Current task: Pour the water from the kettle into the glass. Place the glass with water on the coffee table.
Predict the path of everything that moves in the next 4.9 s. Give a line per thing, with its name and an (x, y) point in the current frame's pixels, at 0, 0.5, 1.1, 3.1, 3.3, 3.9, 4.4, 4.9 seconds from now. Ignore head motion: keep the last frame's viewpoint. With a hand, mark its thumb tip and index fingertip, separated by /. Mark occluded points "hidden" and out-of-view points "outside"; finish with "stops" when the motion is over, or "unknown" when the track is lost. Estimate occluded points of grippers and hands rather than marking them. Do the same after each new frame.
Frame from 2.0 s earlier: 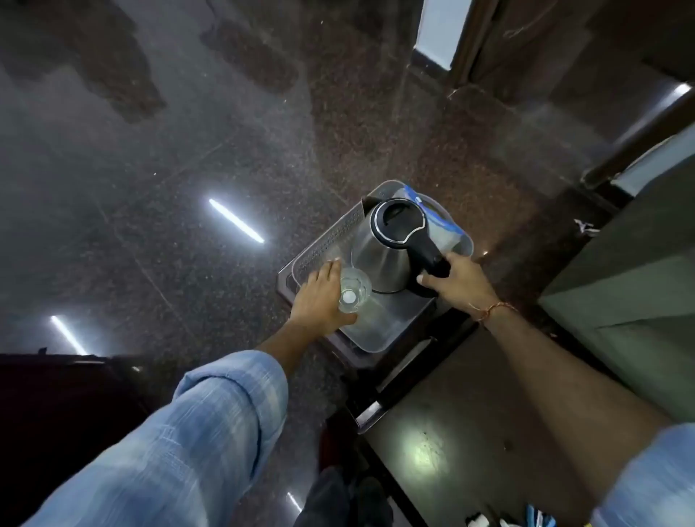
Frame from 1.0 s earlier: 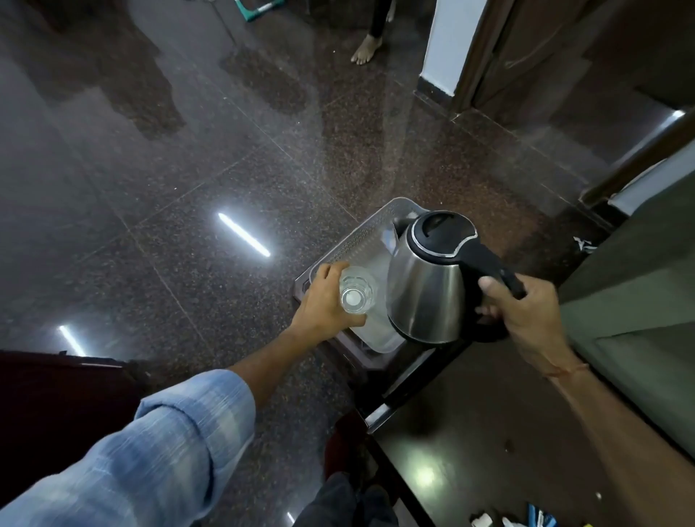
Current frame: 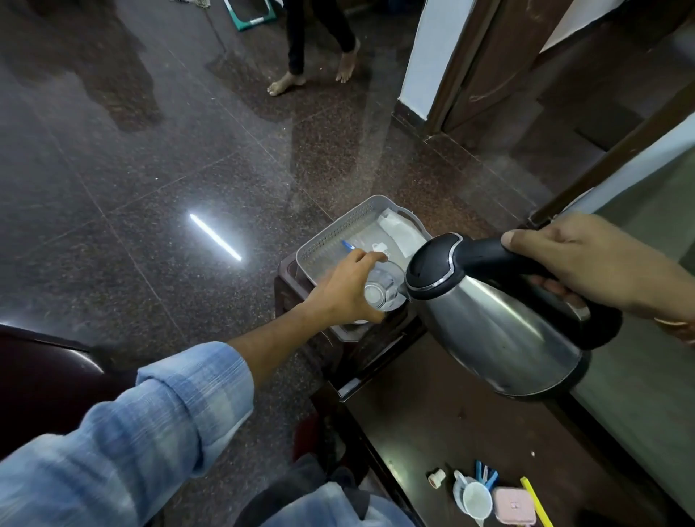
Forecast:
steel electric kettle: (494, 315) (519, 322) (532, 323) (539, 320) (532, 319) (477, 313) (400, 277) (358, 262)
clear drinking glass: (383, 287) (389, 299) (393, 300) (393, 298) (394, 298) (388, 289) (335, 285) (309, 299)
left hand: (384, 317)/(384, 256) (388, 330)/(391, 266) (391, 333)/(393, 267) (391, 330)/(393, 269) (392, 330)/(394, 269) (387, 320)/(387, 261) (342, 314)/(330, 260) (318, 327)/(310, 275)
right hand: (501, 231)/(528, 283) (477, 226)/(527, 287) (464, 220)/(532, 286) (441, 249)/(470, 290) (453, 248)/(536, 286) (513, 267)/(540, 316) (458, 264)/(441, 302) (399, 251)/(387, 278)

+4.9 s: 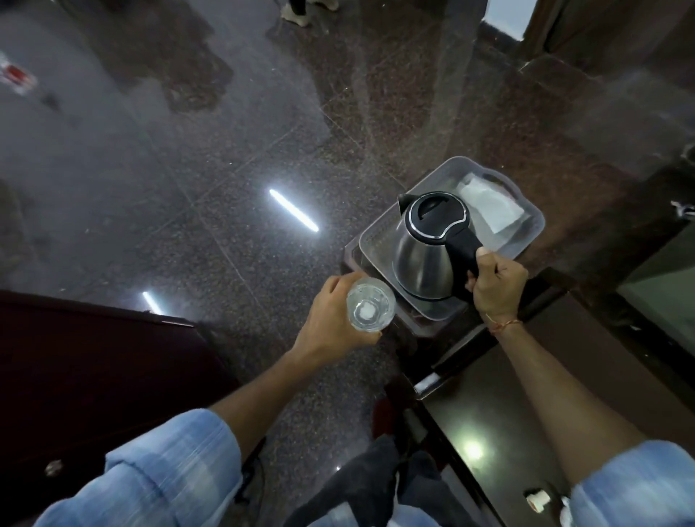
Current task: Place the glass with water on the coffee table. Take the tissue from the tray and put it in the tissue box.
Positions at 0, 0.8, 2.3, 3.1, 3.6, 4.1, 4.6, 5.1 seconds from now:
steel electric kettle: (432, 246) (411, 246) stops
clear drinking glass: (370, 305) (408, 316) outside outside outside outside stops
left hand: (382, 339)/(370, 277) (419, 353)/(412, 286) outside outside outside outside (666, 376)/(656, 286) (560, 229)/(533, 164)
right hand: (486, 240)/(470, 273) (503, 270)/(490, 272) outside outside outside outside outside (544, 214)/(555, 198)

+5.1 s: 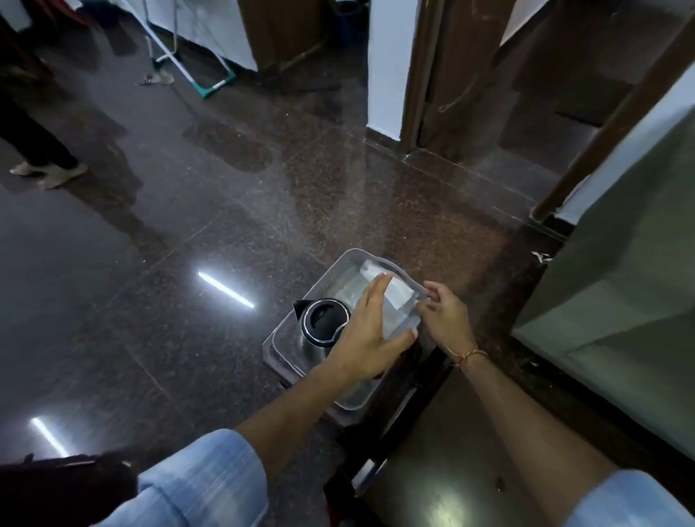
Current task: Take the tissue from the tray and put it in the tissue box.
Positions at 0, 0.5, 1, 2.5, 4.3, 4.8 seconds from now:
clear bag with blue zipper: (391, 299) (381, 296) (378, 299) outside hidden hidden
white tissue: (392, 286) (392, 286) (379, 278) hidden hidden hidden
left hand: (415, 325)/(387, 273) (394, 314)/(370, 268) (388, 318)/(365, 273) outside unknown
right hand: (414, 302)/(422, 286) (401, 296)/(412, 294) (396, 287)/(397, 286) outside unknown

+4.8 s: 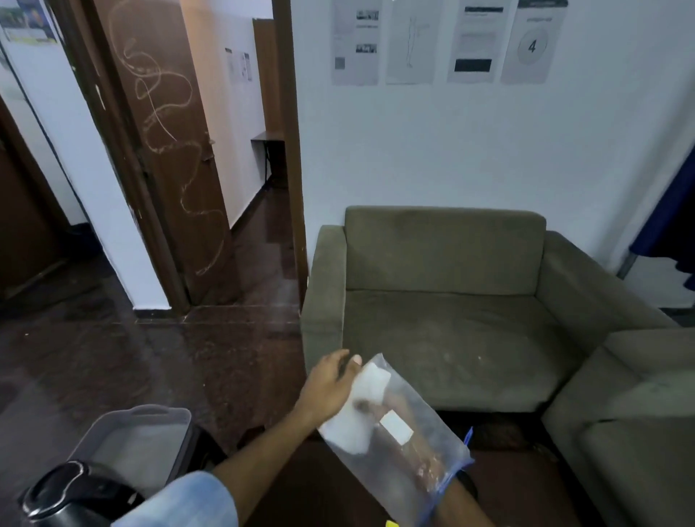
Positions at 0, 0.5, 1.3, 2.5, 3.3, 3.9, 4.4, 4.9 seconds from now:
clear bag with blue zipper: hidden hidden (395, 422) (403, 455) (411, 475) (421, 456) (421, 463) (435, 453)
white tissue: hidden hidden (489, 461) (457, 484) (459, 488) stops

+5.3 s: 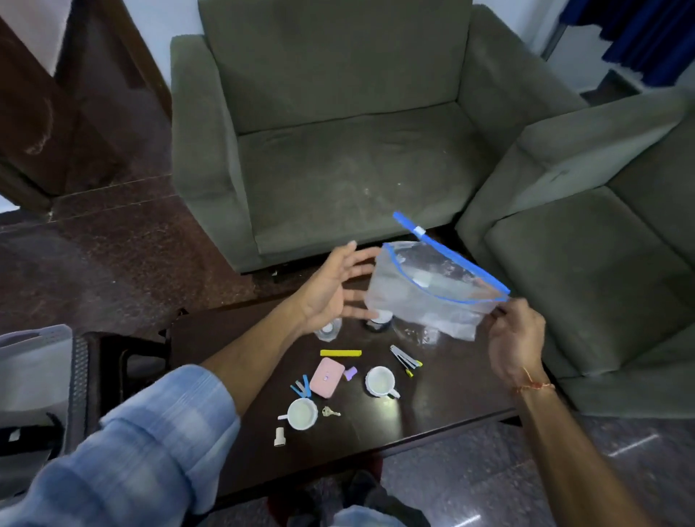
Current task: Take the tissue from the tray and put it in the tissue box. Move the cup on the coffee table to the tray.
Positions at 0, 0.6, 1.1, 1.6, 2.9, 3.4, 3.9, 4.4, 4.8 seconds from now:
clear bag with blue zipper: (434, 285) (464, 310) (467, 329) (462, 329) stops
white cup: (302, 414) hidden hidden hidden (305, 409) (127, 412) outside outside outside
white cup: (380, 381) (380, 381) (380, 381) (380, 381) (368, 380) (208, 390) outside (5, 353) (26, 356)
left hand: (361, 243)/(387, 252) (448, 283)/(445, 263) (428, 328)/(433, 302) (397, 346)/(407, 322) (304, 427)/(298, 395) (125, 434)/(125, 392) outside outside outside
right hand: (491, 306)/(485, 308) (486, 324)/(490, 320) (439, 326)/(447, 311) (433, 323)/(447, 308) (364, 397)/(366, 367) (197, 414)/(196, 372) outside (8, 362)/outside (27, 365)/(17, 339)

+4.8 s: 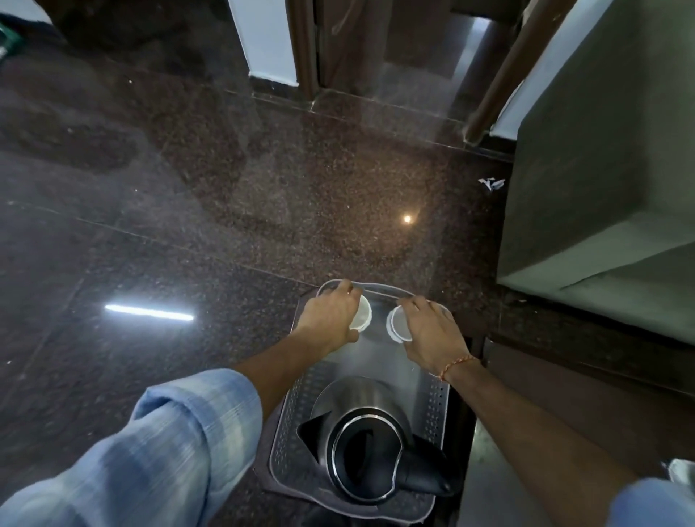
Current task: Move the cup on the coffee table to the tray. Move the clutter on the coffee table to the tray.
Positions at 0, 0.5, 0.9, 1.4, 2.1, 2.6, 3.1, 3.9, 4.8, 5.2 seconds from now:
clear bag with blue zipper: outside outside outside outside outside outside outside outside (356, 505) (351, 498)
left hand: (354, 334)/(355, 293) (355, 339)/(361, 294) (419, 347)/(417, 283) outside outside outside outside outside (294, 489)/(289, 488) (295, 464)/(291, 464)
right hand: (408, 342)/(401, 300) (408, 341)/(401, 302) (478, 364)/(489, 311) outside outside outside outside outside (418, 518)/(414, 511) (398, 500)/(412, 492)

